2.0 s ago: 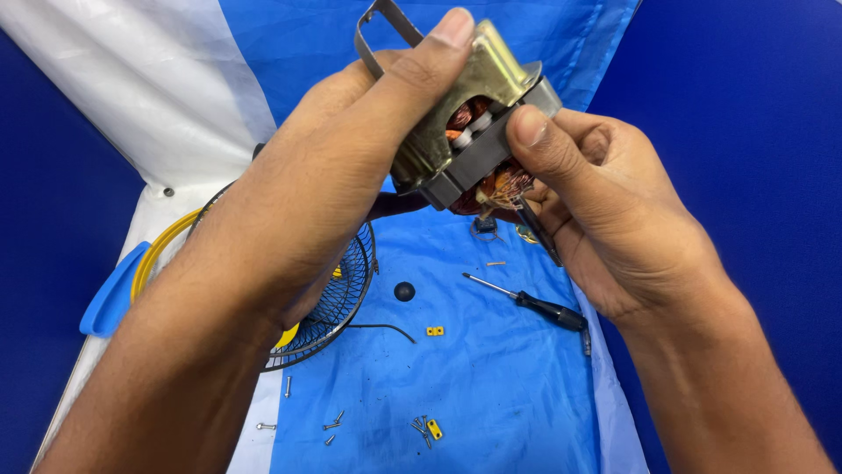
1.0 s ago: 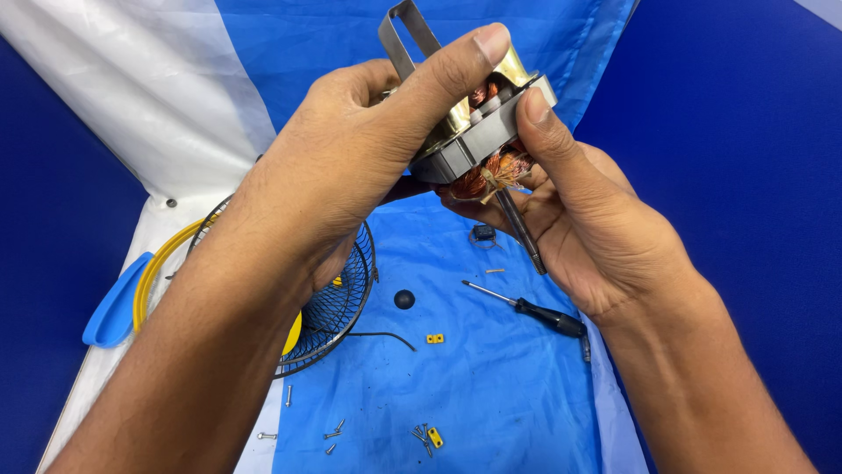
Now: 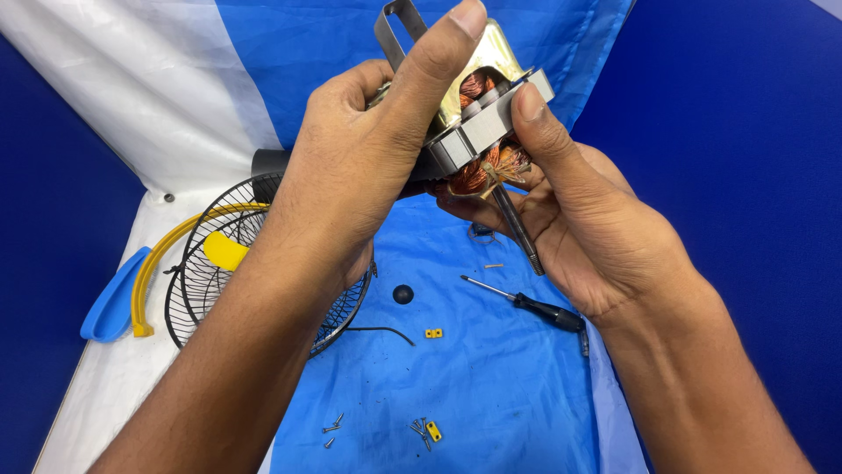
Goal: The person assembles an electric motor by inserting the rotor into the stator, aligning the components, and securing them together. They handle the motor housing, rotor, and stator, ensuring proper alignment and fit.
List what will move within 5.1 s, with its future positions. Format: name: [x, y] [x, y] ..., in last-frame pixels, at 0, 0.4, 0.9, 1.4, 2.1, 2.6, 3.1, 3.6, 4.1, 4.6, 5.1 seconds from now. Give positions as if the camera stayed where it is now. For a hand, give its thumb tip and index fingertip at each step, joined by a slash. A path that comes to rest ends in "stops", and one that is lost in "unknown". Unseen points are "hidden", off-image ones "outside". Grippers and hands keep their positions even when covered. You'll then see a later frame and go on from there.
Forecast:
stator with copper windings: [484, 132] [486, 133] [484, 145] [484, 124] [480, 138] [456, 154] [426, 157] [387, 170] [395, 179] [393, 182] [396, 176]
rotor with steel shaft: [504, 203] [504, 204] [516, 211] [521, 207] [518, 209] [503, 214] [483, 227] [395, 181] [400, 185] [401, 193] [404, 182]
brass-colored motor housing with bracket: [471, 71] [476, 67] [468, 79] [446, 69] [443, 86] [428, 105] [418, 101] [384, 104] [394, 115] hidden hidden
left hand: [471, 10]/[460, 112] [467, 21]/[458, 113] [477, 36]/[490, 96] [500, 204]/[485, 99] [475, 221]/[464, 123] [471, 221]/[418, 17] [470, 211]/[439, 62] [397, 152]/[380, 128] [384, 150]/[401, 163] [396, 156]/[399, 156] [321, 118]/[405, 144]
right hand: [542, 103]/[459, 137] [542, 102]/[457, 131] [539, 101]/[470, 149] [537, 79]/[466, 137] [533, 97]/[465, 149] [503, 120]/[451, 140] [458, 135]/[443, 136] [481, 133]/[425, 157] [466, 141]/[409, 146] [440, 172]/[405, 146] [447, 157]/[408, 134]

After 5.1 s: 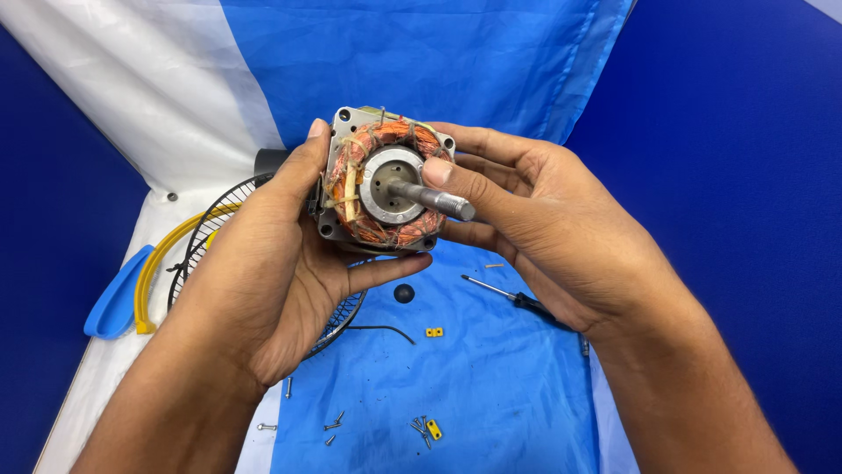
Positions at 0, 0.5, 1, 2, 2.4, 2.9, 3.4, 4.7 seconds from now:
stator with copper windings: [385, 182] [385, 181] [381, 187] [378, 200] [375, 207] [372, 213] [372, 214] [346, 181]
rotor with steel shaft: [393, 187] [392, 186] [388, 192] [384, 204] [382, 211] [378, 217] [376, 218] [347, 184]
left hand: [309, 124]/[396, 148] [304, 128]/[393, 151] [299, 134]/[398, 153] [298, 137]/[394, 151] [304, 138]/[388, 156] [315, 131]/[377, 160] [316, 137]/[378, 165] [292, 116]/[351, 129]
right hand: [431, 163]/[397, 139] [433, 168]/[408, 129] [423, 177]/[395, 128] [413, 187]/[378, 149] [398, 194]/[359, 154] [393, 197]/[357, 153] [391, 201]/[353, 159] [389, 184]/[386, 94]

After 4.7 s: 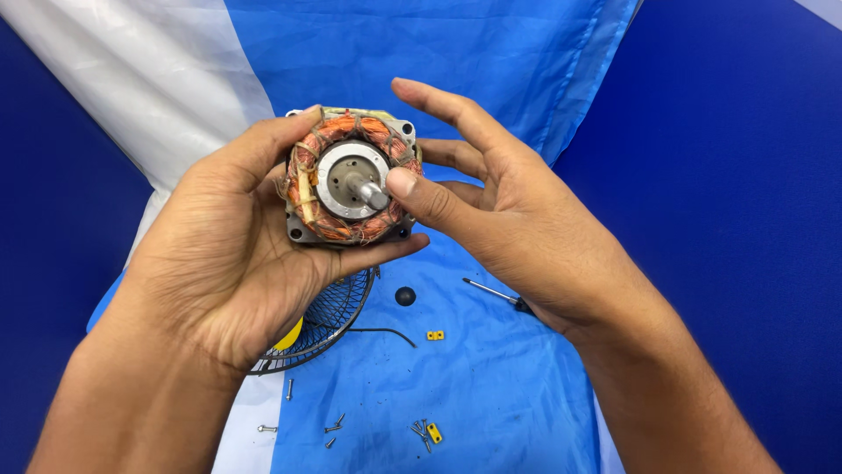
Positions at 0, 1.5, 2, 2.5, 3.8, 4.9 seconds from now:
stator with copper windings: [353, 178] [358, 142] [377, 159] [428, 133] [435, 106] [422, 98]
rotor with steel shaft: [354, 180] [356, 135] [373, 155] [438, 111] [436, 70] [415, 54]
brass-colored motor housing with bracket: hidden [370, 205] [392, 217] [407, 197] [439, 176] [432, 164]
left hand: [300, 111]/[359, 125] [306, 90]/[360, 99] [336, 99]/[388, 117] [355, 108]/[394, 168] [449, 157]/[438, 83] [438, 135]/[420, 53]
right hand: [397, 181]/[394, 91] [393, 219]/[412, 106] [383, 239]/[402, 120] [440, 172]/[428, 124] [453, 195]/[457, 98] [431, 187]/[457, 92]

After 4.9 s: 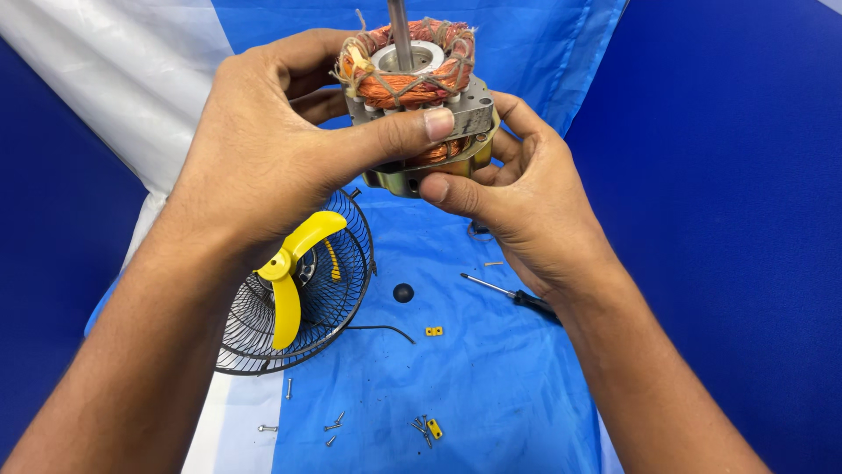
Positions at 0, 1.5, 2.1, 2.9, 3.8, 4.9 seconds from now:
stator with copper windings: [416, 100] [379, 0] [405, 17] [425, 44] [443, 57] [445, 90]
rotor with steel shaft: [408, 59] [401, 97] [400, 95] [411, 126] [427, 135] [431, 155]
brass-colored motor housing with bracket: [428, 166] [416, 156] [423, 156] [441, 176] [436, 189] [435, 197]
left hand: [433, 135]/[413, 57] outside outside [420, 25]/[436, 6] [454, 40]/[460, 21] [456, 82]/[455, 59]
right hand: [427, 187]/[450, 96] [454, 155]/[420, 113] [515, 133]/[421, 127] [522, 125]/[442, 124] [508, 151]/[441, 148] [498, 168]/[438, 171]

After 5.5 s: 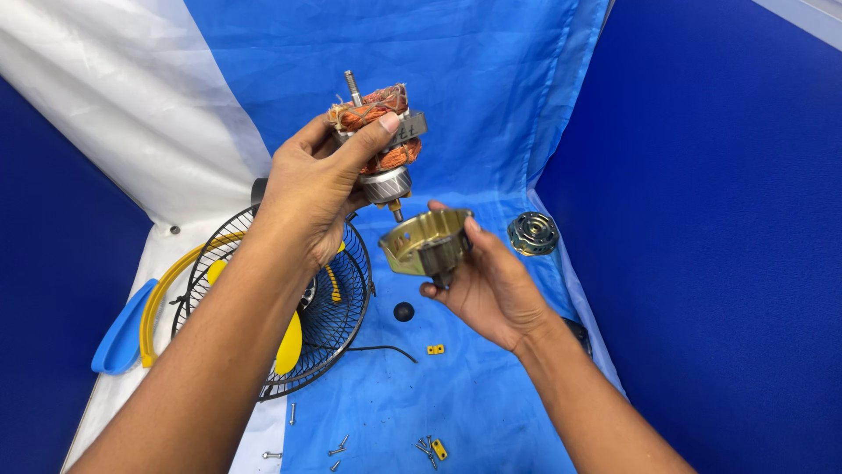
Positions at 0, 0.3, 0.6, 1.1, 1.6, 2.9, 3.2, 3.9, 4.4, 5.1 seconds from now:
stator with copper windings: [378, 132] [373, 154] [375, 155] [361, 82] [406, 63] [441, 113] [447, 108] [431, 126] [393, 127] [405, 122]
rotor with steel shaft: [385, 183] [381, 203] [383, 205] [381, 149] [412, 126] [428, 66] [441, 63] [424, 94] [369, 88] [384, 77]
brass-colored motor housing with bracket: [426, 245] [430, 316] [439, 323] [484, 335] stops
left hand: [390, 122]/[382, 113] [381, 143]/[376, 140] [382, 144]/[376, 140] [347, 64]/[355, 59] [396, 29]/[417, 33] [451, 52]/outside outside/[467, 20] [491, 132]/[455, 80] [419, 96]/[411, 98] [443, 101]/[425, 68]
right hand: [474, 222]/[432, 212] [403, 333]/[436, 300] [422, 334]/[465, 287] [403, 179]/[382, 193] [444, 123]/[403, 143] [443, 141]/[413, 160] [441, 143]/[413, 154] [438, 161]/[415, 176] [425, 165]/[392, 191] [422, 168]/[398, 193]

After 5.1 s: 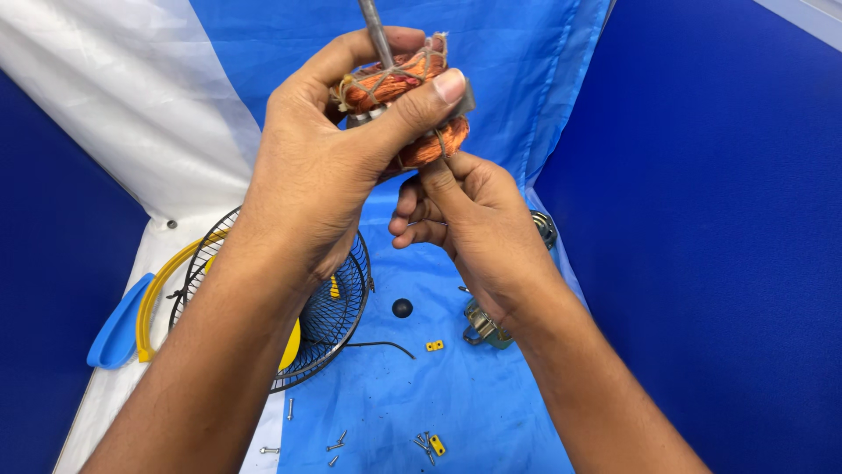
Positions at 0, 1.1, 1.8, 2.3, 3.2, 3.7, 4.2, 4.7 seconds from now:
stator with copper windings: [410, 108] [292, 107] [270, 106] [284, 111] [397, 147] [414, 120] [394, 115] [410, 102]
rotor with steel shaft: [389, 63] [420, 230] [446, 164] [433, 185] [365, 140] [395, 87] [429, 147] [437, 145]
left hand: [450, 86]/[431, 52] [277, 61]/[274, 88] [153, 50]/[294, 82] [209, 38]/[281, 57] [466, 153]/[346, 16] [474, 97]/[341, 1] [395, 48]/[329, 68] [434, 53]/[403, 58]
right hand: [426, 157]/[401, 182] [440, 251]/[427, 254] [475, 183]/[457, 190] [464, 200]/[448, 207] [444, 208]/[426, 212] [456, 191]/[438, 193] [453, 174]/[443, 165] [464, 164]/[450, 157]

